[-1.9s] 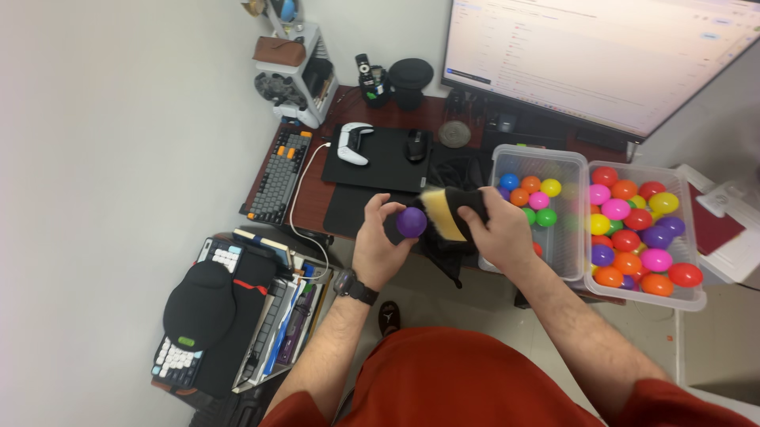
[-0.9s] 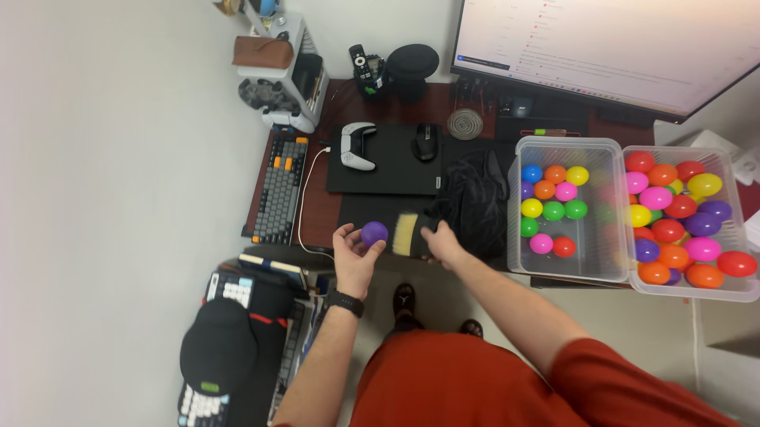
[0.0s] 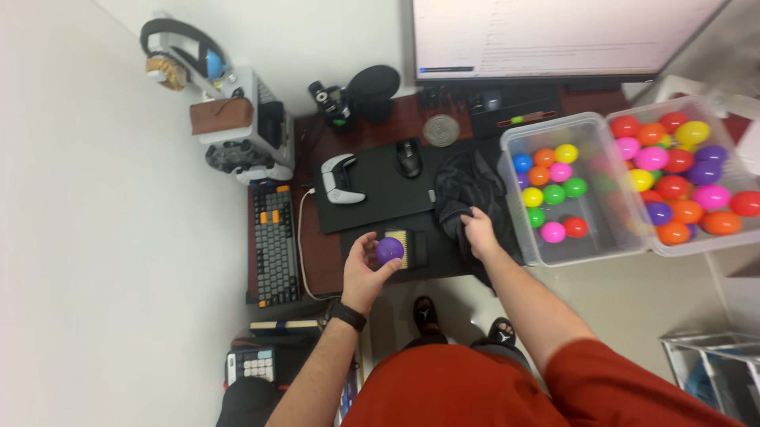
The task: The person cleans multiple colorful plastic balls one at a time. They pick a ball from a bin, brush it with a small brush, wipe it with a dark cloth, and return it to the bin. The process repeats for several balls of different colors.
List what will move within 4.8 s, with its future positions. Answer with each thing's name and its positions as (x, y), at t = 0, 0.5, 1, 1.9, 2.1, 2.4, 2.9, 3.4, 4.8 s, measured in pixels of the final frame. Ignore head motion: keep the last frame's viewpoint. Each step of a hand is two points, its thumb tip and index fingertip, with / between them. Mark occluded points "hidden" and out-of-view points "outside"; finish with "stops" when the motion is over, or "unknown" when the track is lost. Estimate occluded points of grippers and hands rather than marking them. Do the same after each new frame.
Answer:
purple plastic ball: (389, 250) (511, 280) (567, 313) (606, 279) (578, 271) (528, 257) (521, 299) (544, 285) (548, 273)
dark cloth: (468, 202) (549, 286) (655, 355) (603, 319) (601, 302) (580, 293) (560, 339) (539, 357) (613, 354)
left hand: (401, 260)/(378, 230) (513, 294)/(525, 239) (573, 338)/(567, 274) (607, 302)/(617, 259) (578, 299)/(592, 256) (537, 282)/(525, 240) (518, 318)/(517, 276) (526, 286)/(537, 257) (549, 296)/(542, 260)
right hand: (460, 211)/(460, 202) (568, 212)/(547, 215) (617, 283)/(578, 259) (615, 222)/(570, 217) (618, 223)/(575, 210) (596, 228)/(575, 208) (626, 232)/(600, 224) (534, 305)/(580, 243) (583, 262)/(584, 233)

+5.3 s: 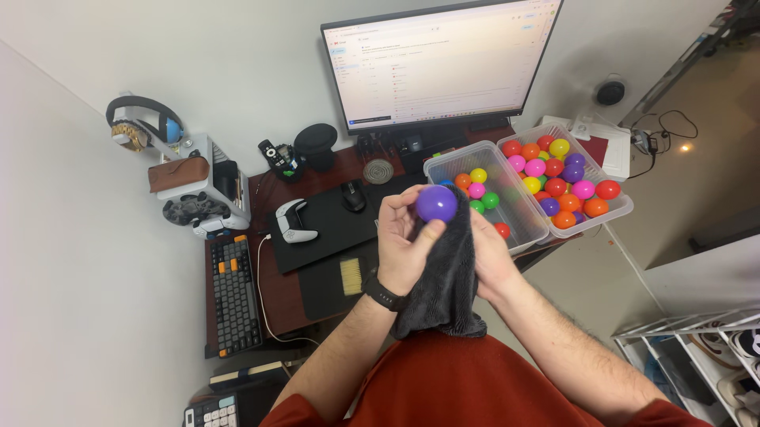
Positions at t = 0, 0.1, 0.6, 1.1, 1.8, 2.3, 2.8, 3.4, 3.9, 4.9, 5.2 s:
purple plastic ball: (436, 205) (443, 213) (439, 213) (441, 210) (439, 212) (437, 213) (437, 226) (456, 217) (449, 214) (446, 204) (455, 209)
dark cloth: (445, 270) (454, 267) (447, 272) (451, 268) (446, 248) (441, 274) (458, 245) (460, 264) (453, 268) (451, 268) (451, 276)
left hand: (446, 224)/(420, 195) (454, 232)/(433, 192) (448, 232)/(426, 199) (452, 231)/(422, 205) (434, 233)/(433, 207) (447, 231)/(421, 200) (449, 243)/(434, 212) (465, 237)/(439, 211) (462, 230)/(434, 206) (459, 228)/(431, 206) (464, 231)/(438, 211)
right hand: (470, 206)/(448, 200) (483, 196)/(457, 190) (471, 207)/(455, 194) (463, 211)/(452, 192) (455, 216)/(454, 191) (464, 212)/(450, 203) (471, 199)/(460, 190) (477, 197)/(458, 194) (484, 197)/(471, 190) (471, 208)/(451, 205) (469, 208)/(452, 211)

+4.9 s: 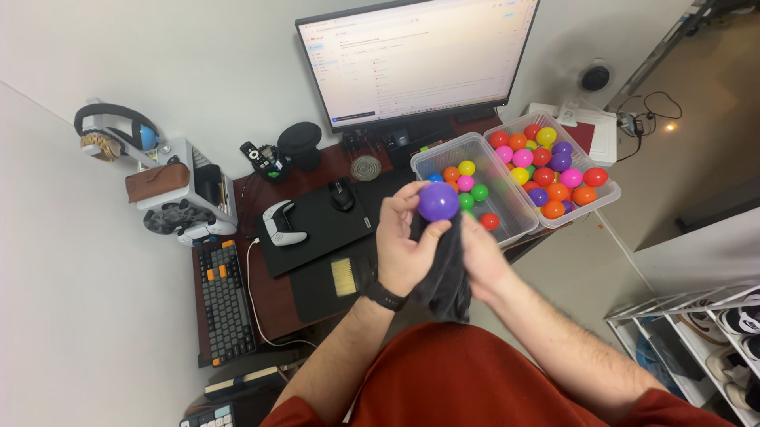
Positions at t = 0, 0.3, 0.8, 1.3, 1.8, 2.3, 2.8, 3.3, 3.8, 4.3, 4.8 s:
purple plastic ball: (438, 202) (448, 207) (462, 217) (438, 210) (443, 204) (438, 199) (432, 194) (438, 196) (433, 189) (422, 186) (409, 213)
dark cloth: (445, 266) (446, 274) (454, 270) (462, 237) (461, 243) (440, 243) (440, 271) (451, 248) (449, 242) (437, 250) (432, 247)
left hand: (452, 226)/(423, 205) (458, 229)/(430, 210) (465, 237)/(439, 212) (450, 231)/(428, 197) (439, 231)/(451, 200) (432, 211)/(433, 175) (439, 219)/(450, 187) (439, 221)/(449, 190) (437, 219)/(445, 186) (429, 215)/(433, 182) (409, 226)/(406, 194)
right hand: (464, 204)/(444, 202) (462, 204)/(444, 207) (464, 197)/(447, 198) (473, 192)/(469, 183) (468, 184)/(472, 173) (456, 196)/(459, 182) (457, 188)/(445, 177) (471, 173)/(457, 168) (468, 178)/(455, 171) (455, 190)/(446, 184) (441, 192)/(441, 183)

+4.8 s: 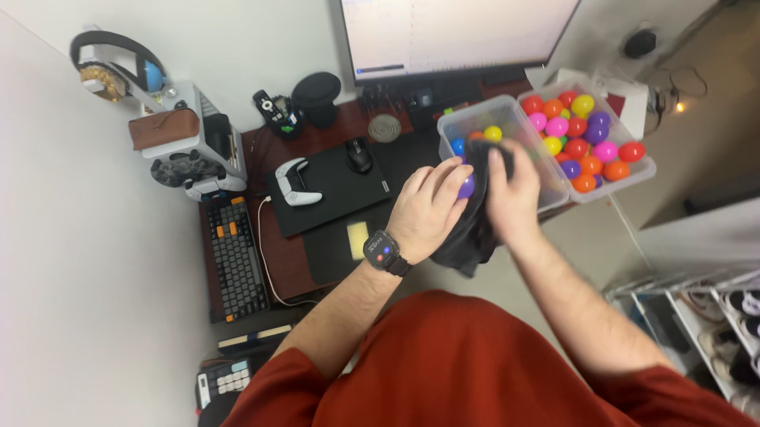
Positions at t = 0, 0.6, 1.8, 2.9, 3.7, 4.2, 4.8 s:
purple plastic ball: (463, 184) (425, 193) (632, 176) (671, 160) (552, 170) (568, 175) (584, 161)
dark cloth: (474, 221) (433, 237) (636, 220) (628, 216) (527, 220) (566, 211) (640, 249)
left hand: (458, 198)/(465, 163) (433, 217)/(414, 174) (619, 195)/(654, 159) (661, 179)/(697, 134) (545, 191)/(546, 150) (564, 200)/(570, 159) (589, 171)/(589, 144)
right hand: (490, 163)/(489, 153) (445, 172)/(440, 160) (661, 184)/(674, 169) (674, 155)/(654, 143) (565, 149)/(542, 144) (599, 162)/(582, 152) (682, 214)/(660, 211)

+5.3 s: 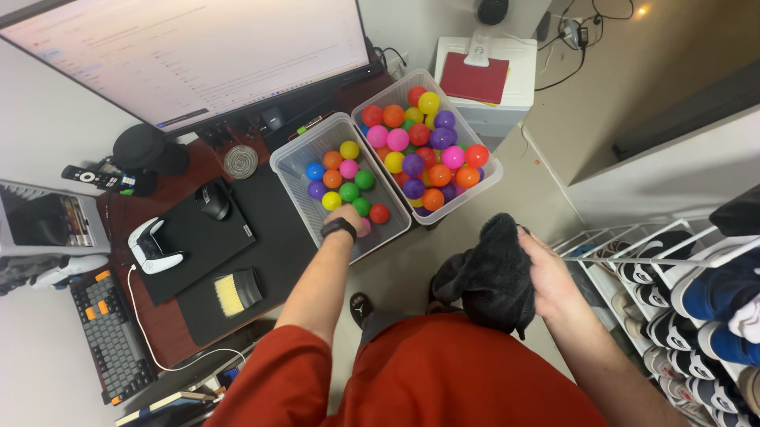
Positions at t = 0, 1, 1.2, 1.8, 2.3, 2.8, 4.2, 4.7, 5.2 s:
pink plastic ball: (299, 259) (152, 322) (146, 337) (136, 341) (279, 283) (368, 271) (342, 283) (345, 286) (289, 301)
black brush with yellow bristles: (237, 292) (237, 292) (241, 283) (227, 286) (335, 276) (428, 280) (417, 266) (403, 324) (337, 298)
dark cloth: (490, 276) (275, 247) stops
left hand: (366, 224)/(354, 217) (182, 316)/(157, 314) (176, 335)/(147, 330) (169, 336)/(134, 327) (299, 290)/(283, 256) (381, 280)/(362, 239) (362, 285)/(330, 271) (365, 285)/(331, 269) (318, 303)/(277, 272)
right hand: (520, 233)/(501, 229) (254, 273)/(251, 242) (251, 297)/(241, 255) (244, 284)/(249, 269) (363, 258)/(369, 241) (446, 257)/(453, 240) (433, 272)/(446, 248) (416, 293)/(422, 267) (370, 279)/(379, 252)

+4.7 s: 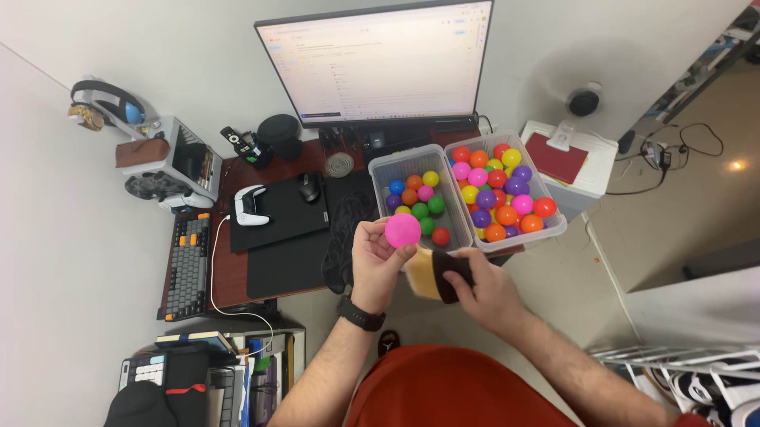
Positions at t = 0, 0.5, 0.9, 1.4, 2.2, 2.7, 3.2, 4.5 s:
pink plastic ball: (403, 231) (363, 228) (309, 220) (281, 215) (261, 227) (265, 220) (235, 232) (273, 263)
black brush with yellow bristles: (436, 275) (384, 229) (306, 243) (262, 199) (234, 228) (261, 206) (296, 255) (283, 260)
left hand: (414, 243)/(392, 224) (373, 247)/(355, 210) (317, 231)/(304, 204) (273, 222)/(283, 203) (271, 243)/(257, 205) (261, 231)/(258, 211) (233, 235)/(231, 223) (261, 266)/(291, 243)
right hand: (451, 264)/(462, 244) (420, 236)/(435, 217) (355, 244)/(364, 225) (327, 219)/(339, 205) (307, 227)/(312, 211) (310, 214)/(320, 203) (311, 254)/(325, 243) (373, 190)/(392, 182)

